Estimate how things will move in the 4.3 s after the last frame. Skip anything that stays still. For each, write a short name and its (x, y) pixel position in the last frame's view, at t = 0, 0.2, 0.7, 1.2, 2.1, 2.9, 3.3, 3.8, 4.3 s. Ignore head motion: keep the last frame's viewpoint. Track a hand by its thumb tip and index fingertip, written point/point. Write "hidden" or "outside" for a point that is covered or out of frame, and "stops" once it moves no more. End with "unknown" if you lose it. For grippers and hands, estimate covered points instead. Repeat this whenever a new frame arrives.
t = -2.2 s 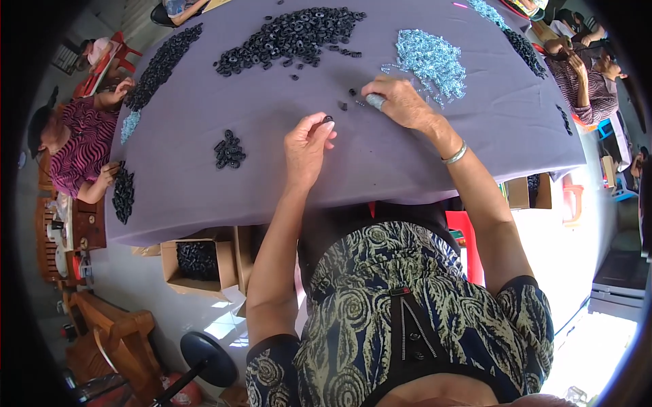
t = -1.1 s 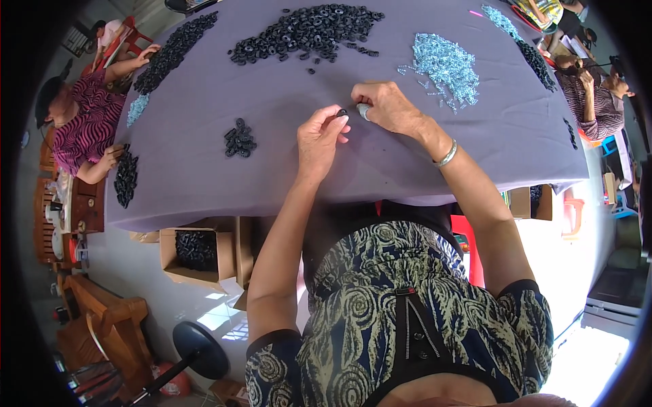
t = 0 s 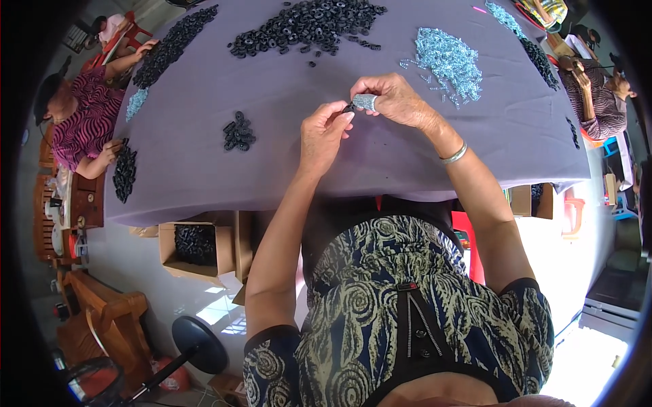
left hand: (351, 115)/(349, 106) (351, 115)/(350, 107) (352, 117)/(352, 108) (349, 114)/(350, 108) (358, 116)/(359, 106) (254, 113)/(238, 106) (336, 106)/(330, 100) (337, 104)/(341, 127) (308, 95)/(323, 130)
right hand: (360, 101)/(354, 102) (358, 102)/(355, 101) (360, 104)/(355, 104) (354, 102)/(348, 101) (353, 94)/(363, 116) (410, 87)/(414, 124) (424, 80)/(426, 114) (420, 81)/(417, 92) (380, 83)/(367, 75)

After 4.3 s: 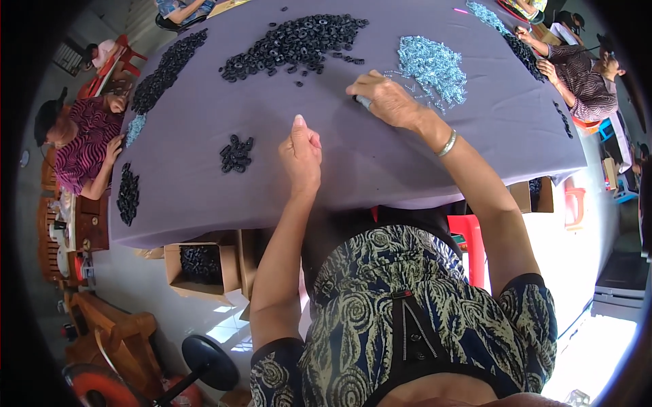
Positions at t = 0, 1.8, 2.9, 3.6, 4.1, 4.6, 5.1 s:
black plastic ring: hidden hidden (345, 126) (337, 122) (326, 121) (328, 122) (335, 125)
small black plastic insert: (354, 98) (369, 108) stops
left hand: (296, 116)/(313, 147) (331, 124)/(323, 150) (345, 130)/(344, 118) (336, 128)/(338, 116) (326, 126)/(326, 117) (328, 126)/(329, 118) (336, 128)/(336, 119)
right hand: (366, 97)/(352, 90) (370, 57)/(361, 50) (356, 131)/(337, 105) (363, 92)/(358, 94) (420, 74)/(422, 105) (379, 108)/(375, 103) (365, 124)/(356, 118)

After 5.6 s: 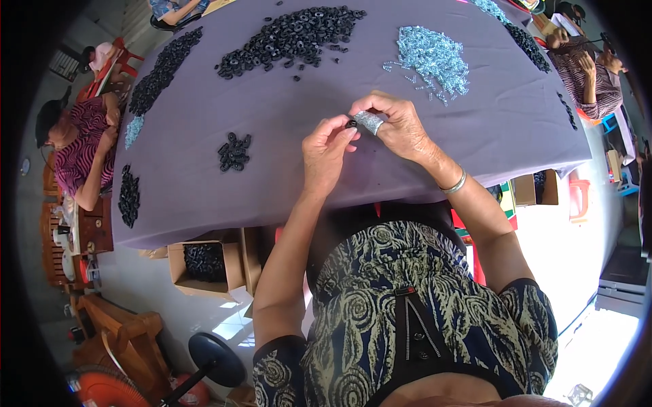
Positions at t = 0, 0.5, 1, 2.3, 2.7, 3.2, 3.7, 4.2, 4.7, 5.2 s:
left hand: (350, 129)/(351, 118) (349, 130)/(351, 121) (346, 128)/(347, 119) (350, 128)/(351, 115) (353, 129)/(353, 117) (349, 130)/(350, 120) (343, 125)/(342, 114) (349, 129)/(348, 114) (354, 122)/(354, 115) (254, 137)/(248, 133)
right hand: (360, 117)/(354, 111) (364, 132)/(348, 121) (398, 85)/(394, 73) (361, 115)/(354, 112) (364, 120)/(358, 113) (358, 118)/(349, 115) (352, 115)/(346, 111) (352, 98)/(365, 129) (356, 105)/(370, 131) (373, 130)/(392, 134)

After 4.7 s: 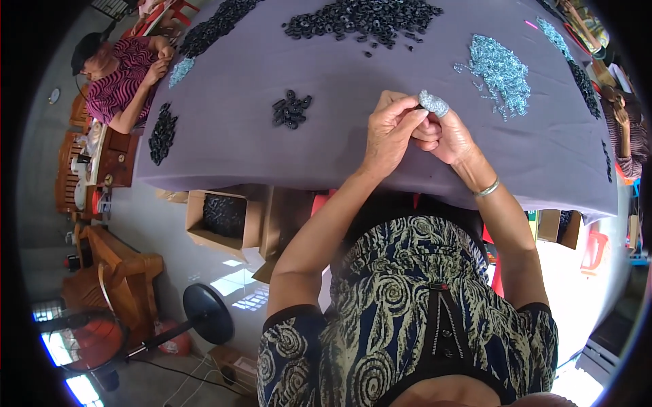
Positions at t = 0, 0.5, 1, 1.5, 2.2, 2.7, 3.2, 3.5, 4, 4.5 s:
small pile of black plastic pieces: (291, 110) (291, 110) (291, 110) (301, 102) (252, 195) hidden hidden hidden hidden hidden
left hand: (421, 111)/(422, 104) (312, 101)/(307, 96) (309, 95)/(269, 86) (318, 99)/(301, 91) (263, 183)/(259, 179) (299, 127)/(296, 123) (421, 111)/(412, 79) (421, 117)/(410, 86) stops
right hand: (426, 95)/(433, 123) (433, 124)/(450, 133) (440, 122)/(455, 131) (435, 124)/(454, 132) (436, 124)/(451, 130) (431, 128)/(447, 134) (453, 112)/(458, 105) (492, 93)/(492, 78) (467, 68)/(457, 59) (476, 76)/(471, 72)

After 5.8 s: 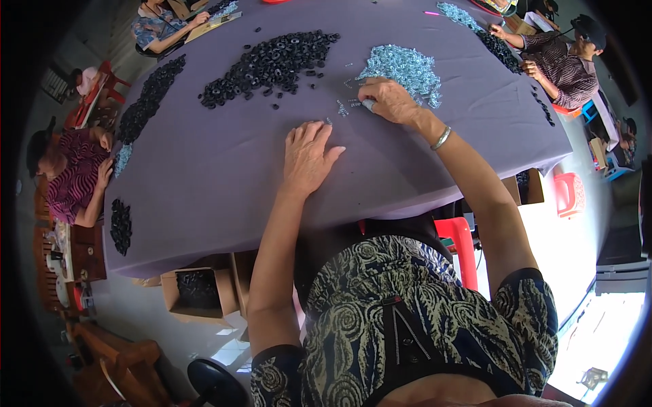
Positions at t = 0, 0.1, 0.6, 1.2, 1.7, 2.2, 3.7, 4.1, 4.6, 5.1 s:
small metal spring: hidden hidden hidden (332, 118) (328, 127) (336, 140) stops
left hand: (341, 148)/(329, 126) (341, 148)/(330, 126) (339, 147)/(329, 127) (326, 131)/(319, 108) (324, 132)/(319, 117) (327, 137)/(322, 113) (317, 134)/(319, 118) (320, 138)/(319, 121) (320, 130)/(315, 111) (334, 136)/(317, 111)
right hand: (369, 100)/(365, 98) (373, 99)/(367, 95) (376, 105)/(364, 100) (340, 116)/(337, 115) (337, 124)/(333, 120) (376, 97)/(366, 93) (351, 109)/(342, 104) (345, 121)/(341, 120) (361, 93)/(354, 89) (345, 109)/(335, 107)

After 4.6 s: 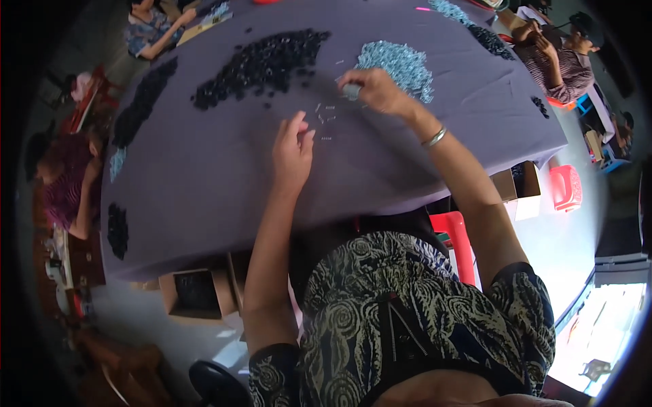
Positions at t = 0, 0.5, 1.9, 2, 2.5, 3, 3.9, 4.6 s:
left hand: (310, 132)/(304, 112) (324, 138)/(306, 112) (312, 134)/(308, 113) (312, 134)/(308, 115) (311, 135)/(310, 119) (311, 134)/(311, 120) (314, 130)/(313, 114) (343, 110)/(341, 91)
right hand: (350, 92)/(342, 89) (334, 109)/(324, 107) (397, 93)/(389, 87) (388, 96)/(381, 92) (367, 89)/(358, 84) (352, 107)/(348, 103) (358, 104)/(355, 102) (358, 103)/(355, 98)

